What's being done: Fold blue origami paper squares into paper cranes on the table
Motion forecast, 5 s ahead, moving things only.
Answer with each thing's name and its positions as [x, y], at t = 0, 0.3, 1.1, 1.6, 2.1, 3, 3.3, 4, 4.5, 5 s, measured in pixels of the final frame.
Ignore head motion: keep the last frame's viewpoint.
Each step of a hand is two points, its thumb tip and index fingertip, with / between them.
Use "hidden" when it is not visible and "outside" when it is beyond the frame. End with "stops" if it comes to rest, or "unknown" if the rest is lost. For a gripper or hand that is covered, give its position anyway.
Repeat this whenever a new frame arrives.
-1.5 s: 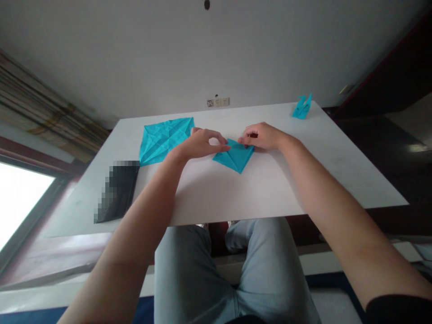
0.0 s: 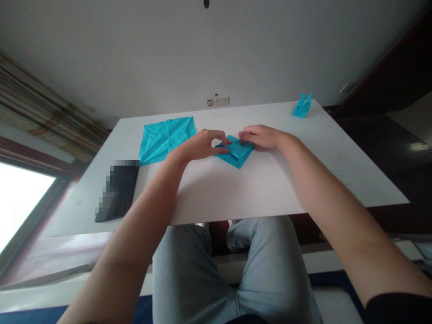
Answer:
partly folded blue origami paper: [236, 152] [234, 143] [235, 140] [238, 141] [236, 140] [234, 146] [233, 147] [234, 148] stops
left hand: [230, 152]/[226, 148] [223, 139]/[221, 134] [227, 148]/[228, 118] [230, 150]/[235, 136] [230, 152]/[235, 131] [231, 154]/[236, 132] [230, 148]/[235, 134] [229, 153]/[234, 140] [233, 155]/[228, 143] [235, 162]/[234, 138]
right hand: [235, 135]/[242, 145] [240, 125]/[243, 138] [240, 135]/[239, 134] [239, 130]/[241, 129] [239, 127]/[241, 132] [239, 142]/[238, 142] [237, 144]/[238, 143] [235, 150]/[241, 141] [232, 143]/[243, 143] [234, 122]/[243, 132]

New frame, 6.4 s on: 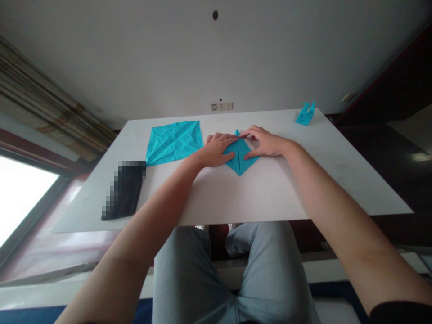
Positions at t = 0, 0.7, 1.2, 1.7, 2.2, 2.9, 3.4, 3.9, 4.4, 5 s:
partly folded blue origami paper: [239, 155] [240, 157] [237, 154] [236, 147] [237, 137] [237, 131] [236, 140] [236, 147] stops
left hand: [235, 155]/[240, 140] [239, 174]/[239, 138] [235, 154]/[226, 140] [230, 144]/[225, 140] [232, 132]/[224, 125] [233, 129]/[231, 125] [222, 131]/[226, 130] [232, 150]/[238, 143] [235, 154]/[234, 145] [239, 146]/[232, 145]
right hand: [243, 161]/[237, 139] [242, 164]/[233, 136] [240, 159]/[238, 137] [238, 148]/[244, 142] [240, 132]/[246, 124] [241, 129]/[246, 127] [241, 140]/[240, 137] [250, 156]/[239, 145] [246, 151]/[241, 142] [241, 142]/[241, 131]

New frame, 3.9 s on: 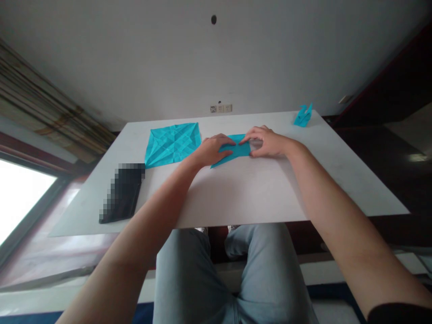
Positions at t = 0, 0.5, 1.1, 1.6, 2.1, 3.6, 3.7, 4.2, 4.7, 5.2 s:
partly folded blue origami paper: [235, 148] [234, 145] [234, 146] [239, 150] [236, 151] [237, 160] [236, 160] [237, 159] [236, 160] [237, 153]
left hand: [231, 152]/[236, 145] [234, 156]/[233, 147] [238, 147]/[231, 146] [237, 153]/[239, 143] [235, 154]/[227, 136] [235, 154]/[236, 140] [236, 155]/[236, 140] [236, 154]/[236, 141] [232, 156]/[226, 144] [232, 155]/[225, 145]
right hand: [248, 157]/[238, 147] [245, 152]/[240, 144] [239, 144]/[240, 133] [239, 144]/[238, 137] [239, 148]/[232, 140] [238, 156]/[230, 140] [237, 156]/[230, 140] [238, 159]/[232, 144] [238, 158]/[238, 146] [238, 155]/[244, 146]

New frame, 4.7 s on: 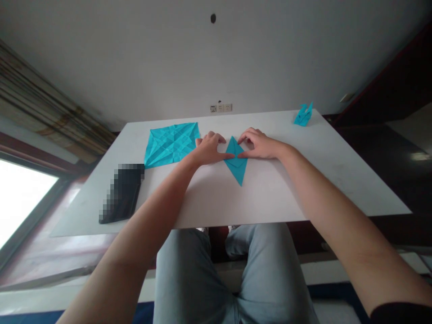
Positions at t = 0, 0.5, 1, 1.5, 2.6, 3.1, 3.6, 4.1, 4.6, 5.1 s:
partly folded blue origami paper: [236, 159] [236, 152] [236, 148] [236, 151] [237, 151] [236, 146] [237, 150] [238, 147] [236, 146] [237, 143]
left hand: [231, 156]/[226, 143] [231, 154]/[225, 145] [227, 150]/[227, 144] [231, 153]/[228, 133] [231, 153]/[227, 137] [230, 152]/[225, 139] [229, 154]/[226, 145] [228, 149]/[224, 137] [228, 153]/[231, 149] [228, 149]/[230, 149]
right hand: [238, 157]/[238, 145] [238, 154]/[243, 146] [240, 150]/[243, 144] [238, 151]/[240, 134] [238, 143]/[245, 141] [243, 150]/[247, 144] [247, 156]/[245, 151] [242, 155]/[247, 147] [241, 156]/[240, 149] [238, 158]/[237, 147]

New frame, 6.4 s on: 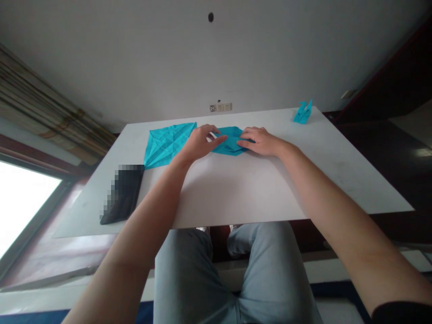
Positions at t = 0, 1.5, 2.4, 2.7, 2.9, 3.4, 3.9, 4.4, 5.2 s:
partly folded blue origami paper: [229, 141] [245, 147] [244, 147] [239, 146] [235, 146] [235, 150] [236, 152] [234, 146] [232, 142]
left hand: [226, 139]/[220, 137] [237, 152]/[234, 146] [232, 154]/[231, 155] [233, 151]/[229, 129] [230, 149]/[222, 124] [226, 146]/[224, 140] [232, 157]/[226, 136] [229, 146]/[224, 143] [228, 136]/[226, 134]
right hand: [235, 145]/[236, 147] [242, 145]/[244, 139] [242, 136]/[242, 135] [242, 141]/[239, 137] [240, 148]/[237, 136] [238, 155]/[232, 144] [239, 161]/[233, 140] [236, 146]/[243, 140] [236, 139]/[241, 108]

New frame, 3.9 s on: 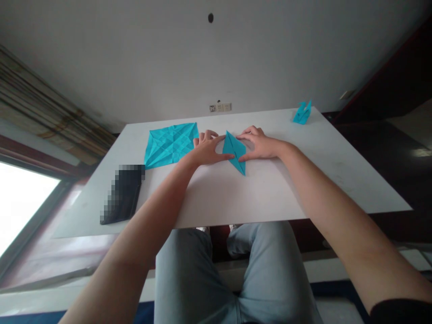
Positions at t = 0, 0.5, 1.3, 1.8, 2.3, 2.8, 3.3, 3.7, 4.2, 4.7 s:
partly folded blue origami paper: [236, 152] [234, 146] [232, 143] [232, 156] [233, 155] [235, 158] stops
left hand: [232, 158]/[226, 137] [229, 146]/[224, 143] [228, 136]/[226, 134] [232, 151]/[234, 139] [228, 150]/[229, 146] [234, 157]/[232, 155] [234, 163]/[237, 157] [232, 158]/[233, 153] stops
right hand: [239, 162]/[233, 141] [237, 146]/[243, 140] [236, 140]/[241, 109] [236, 146]/[238, 144] [237, 153]/[239, 147] [237, 153]/[239, 150] [238, 164]/[238, 158] [237, 157]/[237, 151] stops

